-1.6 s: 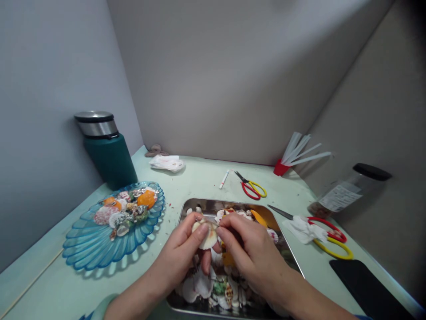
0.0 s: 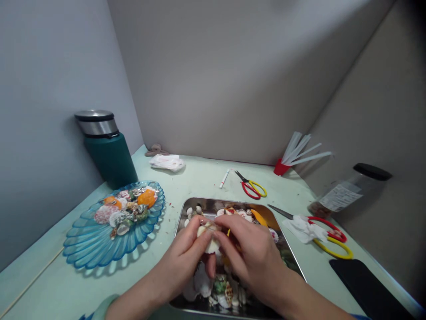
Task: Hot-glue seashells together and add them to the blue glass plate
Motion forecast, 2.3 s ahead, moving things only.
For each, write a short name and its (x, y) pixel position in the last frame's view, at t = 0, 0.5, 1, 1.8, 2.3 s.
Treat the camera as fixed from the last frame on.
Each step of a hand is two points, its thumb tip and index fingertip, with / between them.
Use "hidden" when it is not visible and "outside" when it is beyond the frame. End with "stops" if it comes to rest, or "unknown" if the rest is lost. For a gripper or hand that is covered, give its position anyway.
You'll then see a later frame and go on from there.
left hand: (214, 229)/(219, 233) (209, 222)/(214, 233) (209, 221)/(208, 237) (213, 227)/(213, 240) (213, 227)/(212, 240)
right hand: (220, 235)/(214, 227) (220, 234)/(217, 239) (219, 237)/(216, 239) (220, 231)/(224, 250) (219, 231)/(224, 250)

